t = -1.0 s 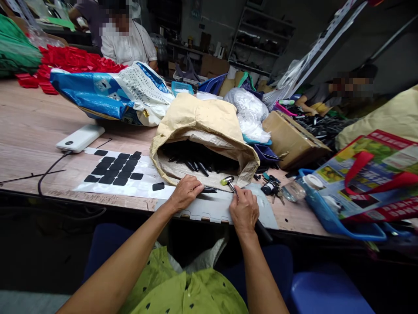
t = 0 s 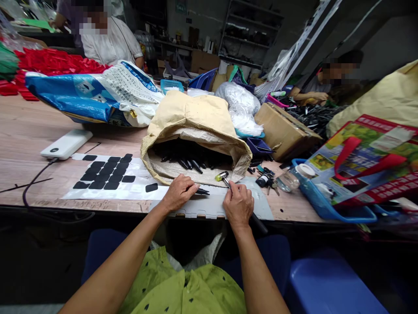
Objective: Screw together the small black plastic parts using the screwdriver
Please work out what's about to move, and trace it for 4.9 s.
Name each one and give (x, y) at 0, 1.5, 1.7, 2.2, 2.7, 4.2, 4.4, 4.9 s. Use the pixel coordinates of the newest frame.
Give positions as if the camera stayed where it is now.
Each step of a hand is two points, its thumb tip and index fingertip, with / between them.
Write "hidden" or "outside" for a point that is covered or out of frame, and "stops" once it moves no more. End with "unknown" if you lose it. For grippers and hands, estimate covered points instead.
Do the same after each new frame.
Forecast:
slim black plastic part: hidden hidden (187, 163) (193, 180) (198, 189) stops
left hand: (199, 185)/(192, 195) (207, 209)/(207, 210) (188, 161)/(185, 160) (193, 184)/(193, 173) (199, 192)/(199, 188) (198, 189)/(199, 188) (198, 184)/(199, 189) (197, 181)/(195, 191)

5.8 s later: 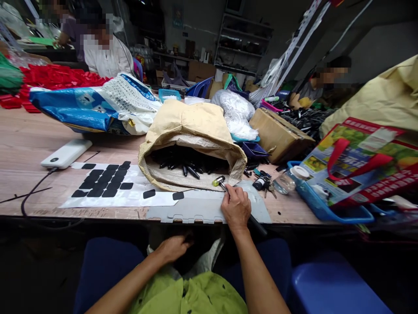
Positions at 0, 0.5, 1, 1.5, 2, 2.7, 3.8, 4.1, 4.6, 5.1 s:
small yellow-faced mallet with black handle: (229, 194) (230, 194) (229, 194) (229, 194) (211, 203) (227, 195) stops
slim black plastic part: hidden hidden (176, 170) (196, 193) (193, 192) (196, 194) (196, 199) (196, 198) hidden hidden
left hand: (191, 243)/(194, 239) (195, 185)/(195, 188) (178, 175)/(174, 173) (195, 196)/(194, 192) (196, 196)/(195, 193) (193, 199)/(195, 191) (196, 203)/(196, 197) (197, 202)/(196, 198) (186, 252)/(189, 244) (206, 202)/(208, 200)
right hand: (228, 194)/(226, 185) (229, 194)/(226, 185) (228, 193)/(226, 185) (228, 193)/(225, 184) (209, 201)/(202, 190) (226, 192)/(222, 182) (228, 194)/(226, 185) stops

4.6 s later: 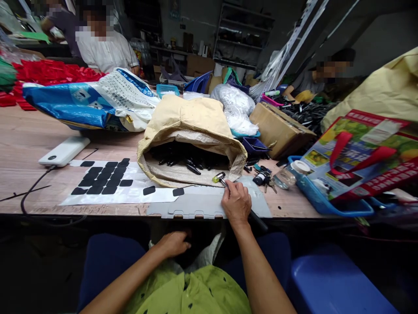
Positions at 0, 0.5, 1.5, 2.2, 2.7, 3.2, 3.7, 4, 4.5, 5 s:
small yellow-faced mallet with black handle: (229, 190) (229, 190) (229, 191) (227, 189) (208, 201) (223, 190) (226, 188) stops
slim black plastic part: (193, 169) (193, 169) (199, 189) (197, 189) (192, 188) (197, 189) (199, 188) (199, 187) (199, 186) (198, 190)
left hand: (187, 247)/(190, 239) (206, 198)/(208, 196) (202, 195)/(202, 187) (198, 192)/(197, 188) (198, 192)/(195, 191) (193, 192)/(196, 187) (196, 185)/(196, 189) (196, 182)/(192, 191) (196, 181)/(192, 192) (198, 193)/(196, 189)
right hand: (228, 189)/(226, 181) (228, 190)/(226, 181) (228, 189)/(226, 181) (227, 188)/(223, 179) (209, 197)/(202, 188) (222, 189)/(217, 180) (226, 186)/(223, 178) stops

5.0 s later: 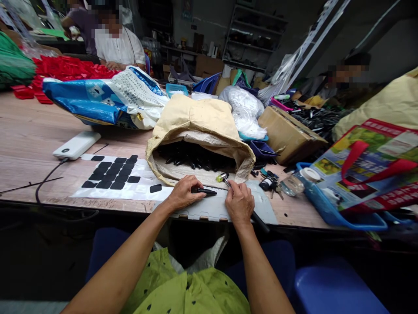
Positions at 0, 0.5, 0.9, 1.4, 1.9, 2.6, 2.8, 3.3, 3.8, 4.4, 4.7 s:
small yellow-faced mallet with black handle: (233, 190) (233, 191) (233, 191) (233, 191) (232, 191) (232, 190) (235, 191) (216, 203) (226, 198) (231, 192) (231, 192)
slim black plastic part: (204, 191) (208, 203) (188, 239) hidden hidden hidden hidden hidden hidden hidden hidden
slim black plastic part: hidden hidden hidden hidden (178, 169) (200, 188) stops
left hand: (204, 194)/(202, 190) (209, 207)/(206, 203) (188, 247)/(190, 242) (194, 169)/(193, 169) (178, 172)/(175, 171) (203, 193)/(201, 187) (202, 193)/(201, 187) (202, 192)/(200, 188) (201, 193)/(201, 188) (201, 190)/(200, 188) (201, 185)/(200, 188)
right hand: (231, 189)/(229, 181) (231, 189)/(229, 181) (231, 189)/(230, 180) (231, 189)/(230, 181) (231, 189)/(230, 181) (230, 188)/(229, 181) (235, 187)/(231, 180) (216, 198)/(209, 188) (225, 194)/(220, 184) (230, 191)/(227, 182) (231, 190)/(228, 182)

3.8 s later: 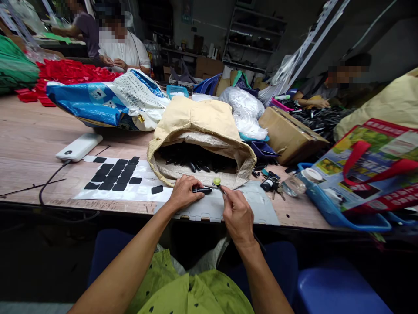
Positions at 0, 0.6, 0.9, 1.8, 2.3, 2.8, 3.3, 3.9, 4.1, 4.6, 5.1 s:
small yellow-faced mallet with black handle: (227, 199) (232, 193) (232, 193) (232, 193) (233, 194) (233, 194) (233, 194) (244, 204) stops
slim black plastic part: (202, 189) (200, 189) (201, 191) (210, 213) hidden hidden hidden hidden hidden hidden hidden
slim black plastic part: hidden hidden hidden hidden hidden (192, 167) (202, 182) (210, 194) stops
left hand: (202, 194)/(202, 189) (202, 191)/(201, 189) (202, 186)/(200, 189) (209, 206)/(204, 218) (188, 246)/(190, 240) (190, 169)/(197, 163) (201, 185)/(204, 181) (206, 195)/(211, 191) (206, 196)/(212, 193) (204, 196)/(211, 195) (205, 196)/(210, 197)
right hand: (226, 195)/(221, 185) (231, 192)/(228, 183) (231, 191)/(228, 183) (231, 191)/(229, 183) (231, 192)/(229, 184) (231, 191)/(230, 184) (231, 192)/(230, 184) (213, 198)/(213, 191) (213, 198)/(213, 192) (213, 200)/(214, 199) (212, 197)/(211, 198)

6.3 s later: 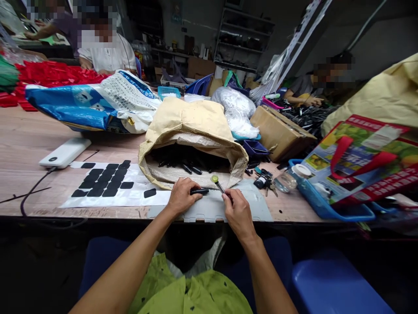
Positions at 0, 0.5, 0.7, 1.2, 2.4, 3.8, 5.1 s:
small yellow-faced mallet with black handle: (227, 196) (218, 202) (217, 205) (230, 193) (229, 193) (230, 195) (216, 205)
slim black plastic part: (199, 191) (199, 191) (198, 191) (200, 189) (209, 250) hidden hidden
left hand: (200, 195)/(200, 189) (200, 195)/(201, 190) (200, 195)/(200, 190) (199, 187)/(199, 192) (208, 254)/(209, 248) (197, 194)/(198, 190) (197, 196)/(197, 192)
right hand: (226, 195)/(222, 192) (218, 201)/(211, 190) (219, 203)/(212, 193) (231, 193)/(228, 185) (230, 194)/(228, 185) (229, 193)/(228, 185) (217, 203)/(210, 193)

